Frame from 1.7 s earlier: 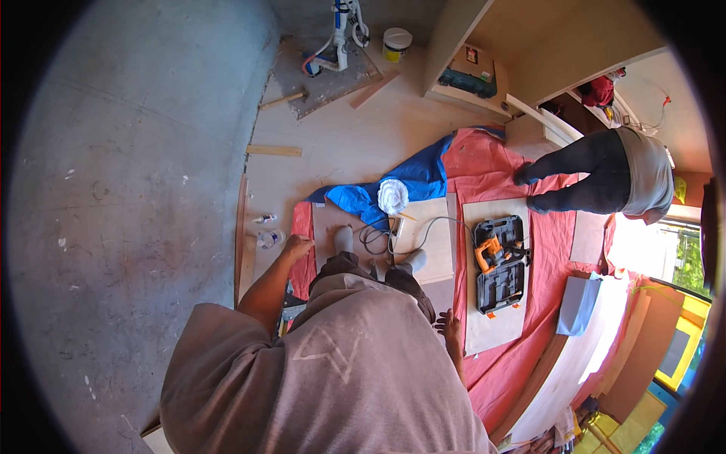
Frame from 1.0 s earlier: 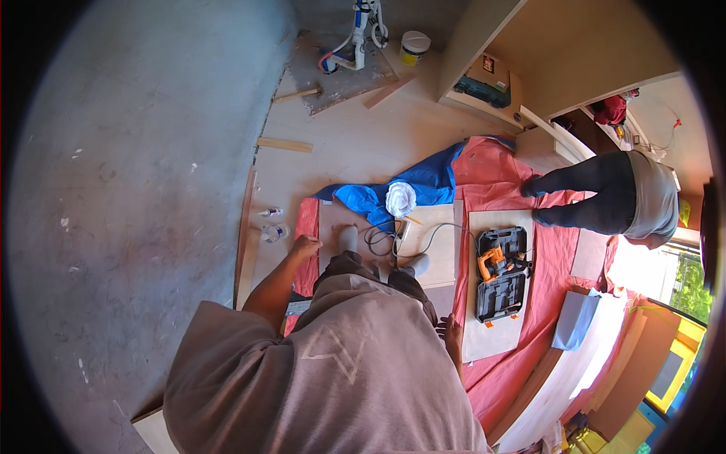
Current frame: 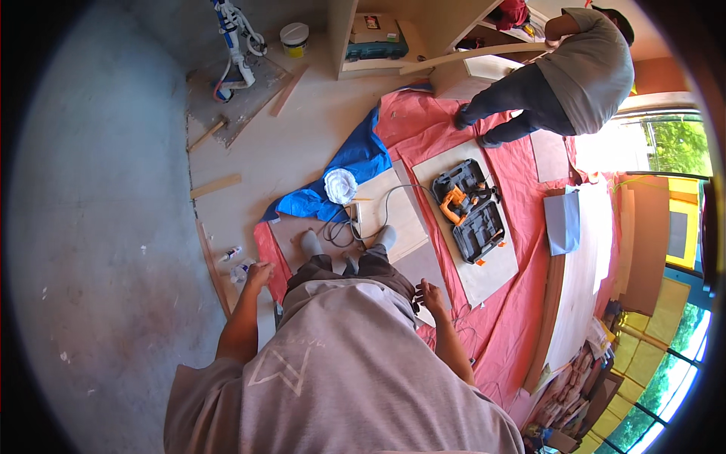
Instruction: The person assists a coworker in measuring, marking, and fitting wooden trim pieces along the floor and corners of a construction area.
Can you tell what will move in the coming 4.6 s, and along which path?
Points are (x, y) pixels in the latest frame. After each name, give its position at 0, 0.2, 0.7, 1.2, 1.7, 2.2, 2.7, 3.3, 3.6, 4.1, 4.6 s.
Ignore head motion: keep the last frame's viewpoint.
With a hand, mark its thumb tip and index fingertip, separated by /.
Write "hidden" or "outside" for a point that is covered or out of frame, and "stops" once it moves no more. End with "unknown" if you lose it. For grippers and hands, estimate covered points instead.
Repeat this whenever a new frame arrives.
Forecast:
left hand: (273, 264)/(273, 266) (274, 263)/(273, 269) (273, 257)/(274, 257) (273, 261)/(274, 263) (277, 264)/(278, 266) (282, 265)/(282, 268) (285, 273)/(285, 273) (286, 272)/(285, 272) (285, 273)/(282, 272) stops
right hand: (424, 280)/(417, 288) (423, 281)/(418, 289) (422, 275)/(416, 283) (423, 267)/(419, 274) (429, 277)/(423, 284) (433, 278)/(427, 285) (439, 274)/(432, 280) (438, 274)/(433, 280) (437, 273)/(431, 280) (434, 265)/(428, 273) (433, 265)/(428, 272)

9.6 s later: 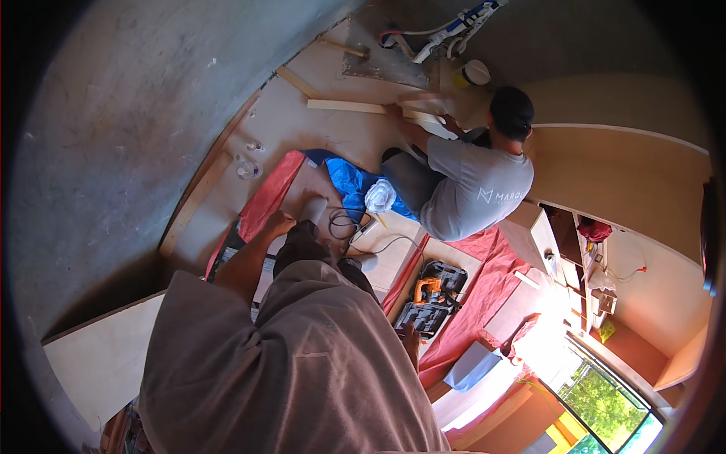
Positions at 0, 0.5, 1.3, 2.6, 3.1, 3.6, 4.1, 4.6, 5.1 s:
left hand: (295, 222)/(292, 223) (278, 220)/(278, 222) (281, 216)/(278, 214) (286, 219)/(286, 219) (289, 218)/(285, 218) (290, 218)/(287, 217) (289, 217)/(285, 214) (290, 220)/(287, 215) (288, 220)/(287, 221)
right hand: (413, 323)/(403, 324) (420, 305)/(409, 308) (418, 302)/(408, 307) (410, 314)/(399, 316) stops

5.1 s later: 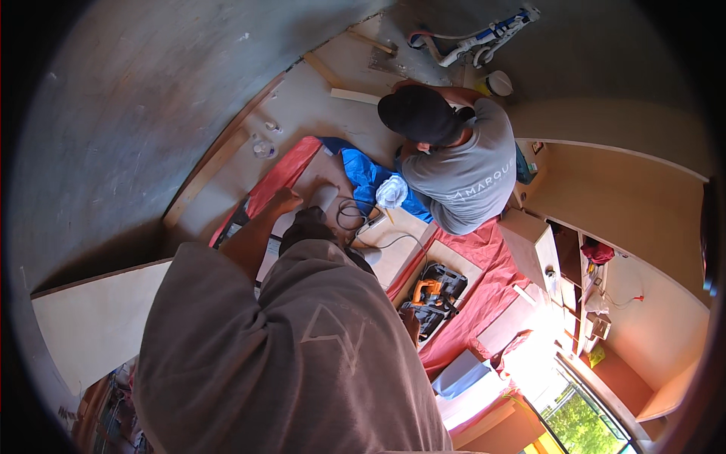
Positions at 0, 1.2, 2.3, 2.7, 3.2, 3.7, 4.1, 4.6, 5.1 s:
right hand: (413, 307)/(402, 310) (425, 296)/(413, 299) stops

